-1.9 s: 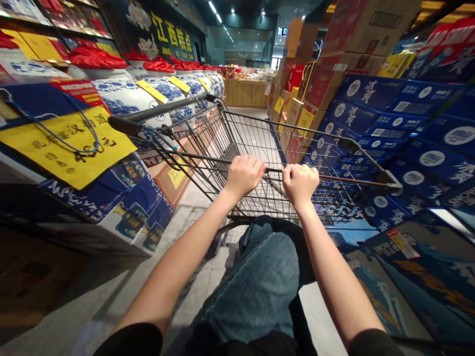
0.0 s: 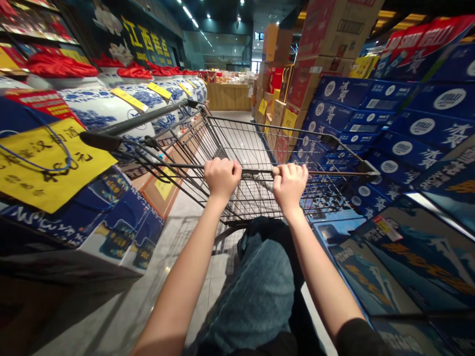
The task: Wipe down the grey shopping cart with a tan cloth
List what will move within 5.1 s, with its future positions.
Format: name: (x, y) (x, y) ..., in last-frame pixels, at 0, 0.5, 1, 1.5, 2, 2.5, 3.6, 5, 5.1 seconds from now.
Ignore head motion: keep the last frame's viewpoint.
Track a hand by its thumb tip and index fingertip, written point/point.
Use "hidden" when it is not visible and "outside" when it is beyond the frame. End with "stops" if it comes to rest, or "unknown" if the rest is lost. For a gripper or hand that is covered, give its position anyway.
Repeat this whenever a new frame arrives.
grey wire shopping cart: (237, 168) (238, 168) (235, 166) (240, 161) (248, 152) (244, 151) (245, 150) (233, 157) (232, 158)
tan cloth: (277, 172) hidden hidden hidden hidden hidden (252, 171) (248, 184) (244, 181)
left hand: (234, 162)/(234, 173) (234, 163)/(234, 173) (233, 162)/(231, 172) (225, 150)/(219, 159) (270, 155)/(268, 157) (250, 147)/(247, 155) (241, 157)/(240, 166) (213, 168)/(206, 182) (209, 168)/(200, 181)
right hand: (278, 175)/(274, 172) (292, 170)/(288, 173) (284, 170)/(281, 170) (317, 168)/(313, 169) (277, 159)/(277, 158) (306, 169)/(301, 163) (255, 192)/(246, 191) (241, 191)/(239, 191) (238, 190)/(236, 191)

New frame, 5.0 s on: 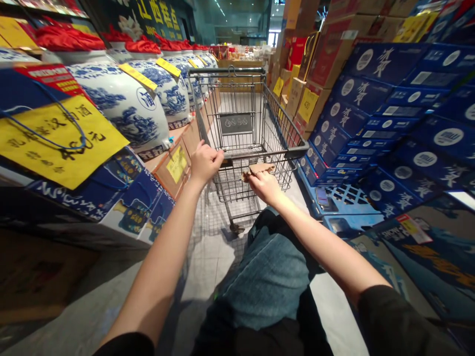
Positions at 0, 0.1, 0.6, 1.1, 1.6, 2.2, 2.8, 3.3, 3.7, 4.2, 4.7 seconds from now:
tan cloth: (258, 171) (254, 168) (252, 157) (260, 166) (261, 160) (256, 172) (263, 165) (255, 171) (255, 170) (254, 164) (251, 176)

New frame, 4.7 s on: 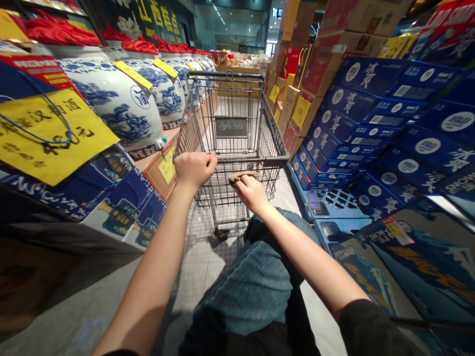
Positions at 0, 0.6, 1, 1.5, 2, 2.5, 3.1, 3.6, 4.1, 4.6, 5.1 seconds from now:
tan cloth: (243, 177) (238, 170) (250, 163) (248, 169) (244, 164) (238, 174) (234, 185) (215, 178) (188, 172) (201, 185) (219, 175)
left hand: (213, 155)/(209, 167) (213, 155)/(209, 167) (215, 158)/(212, 168) (218, 162)/(221, 163) (237, 191)/(240, 163) (227, 174)/(235, 170) (226, 191)/(233, 191) (209, 189)/(217, 186) (189, 185)/(197, 183) (197, 193)/(205, 191) (216, 189)/(224, 186)
right hand: (235, 184)/(235, 186) (232, 181)/(228, 181) (238, 178)/(234, 178) (239, 178)/(234, 178) (243, 177)/(240, 173) (247, 161)/(242, 153) (239, 162)/(241, 166) stops

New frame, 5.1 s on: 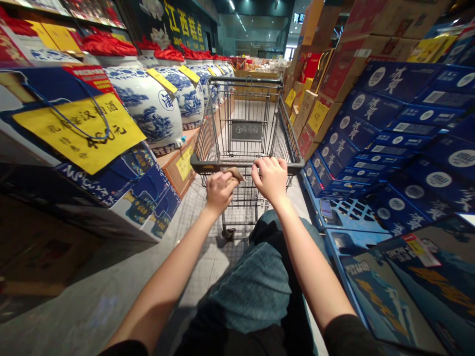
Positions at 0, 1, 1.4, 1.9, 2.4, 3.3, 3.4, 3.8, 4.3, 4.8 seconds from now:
tan cloth: (232, 174) (241, 182) (242, 182) (242, 189) (215, 188) (219, 193) (221, 199) (223, 192) (225, 192) (228, 194)
left hand: (228, 188)/(236, 186) (238, 190)/(243, 190) (233, 190)/(242, 189) (236, 194)/(244, 194) (208, 194)/(217, 192) (213, 199)/(220, 200) (216, 202)/(222, 203) (216, 200)/(223, 198) (218, 196)/(225, 195) (226, 202)/(228, 199)
right hand: (253, 166)/(253, 169) (254, 166)/(253, 170) (253, 167)/(254, 170) (254, 166)/(253, 170) (254, 166)/(254, 169) (254, 169)/(253, 165) (254, 169)/(253, 164) (252, 181)/(252, 160) (258, 187)/(251, 161) (259, 184)/(254, 158)

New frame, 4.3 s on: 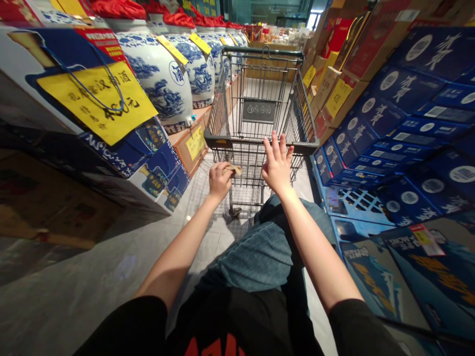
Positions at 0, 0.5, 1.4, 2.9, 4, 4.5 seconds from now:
tan cloth: (233, 170) (236, 173) (254, 178) (265, 175) (260, 173) (260, 169)
left hand: (227, 174)/(233, 173) (234, 181)/(236, 178) (250, 179)/(253, 181) (256, 180)/(265, 176) (258, 138)/(257, 139) (255, 139)/(258, 137)
right hand: (267, 167)/(262, 139) (268, 164)/(265, 137) (269, 164)/(265, 138) (287, 165)/(278, 160) (258, 177)/(253, 175) (258, 176)/(253, 173)

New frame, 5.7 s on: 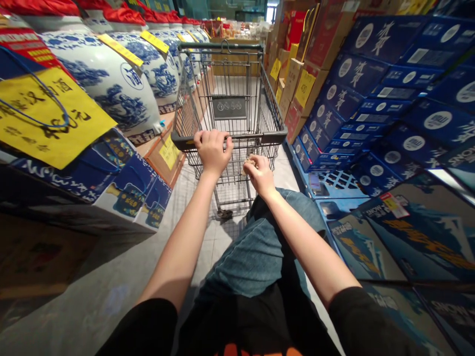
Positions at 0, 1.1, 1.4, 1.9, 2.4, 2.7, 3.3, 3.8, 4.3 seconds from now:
tan cloth: (250, 163) (255, 165) (254, 170) (266, 167) (269, 167) (275, 156) (256, 159) stops
left hand: (228, 138)/(229, 137) (229, 136)/(229, 137) (229, 137)/(230, 136) (230, 137)/(230, 137) (219, 138)/(220, 139) (226, 140)/(222, 139) stops
right hand: (247, 168)/(241, 167) (259, 170)/(251, 164) (257, 173)/(253, 166) (268, 165)/(274, 162) (267, 168)/(267, 163) (270, 162)/(272, 152) (257, 166)/(251, 157) stops

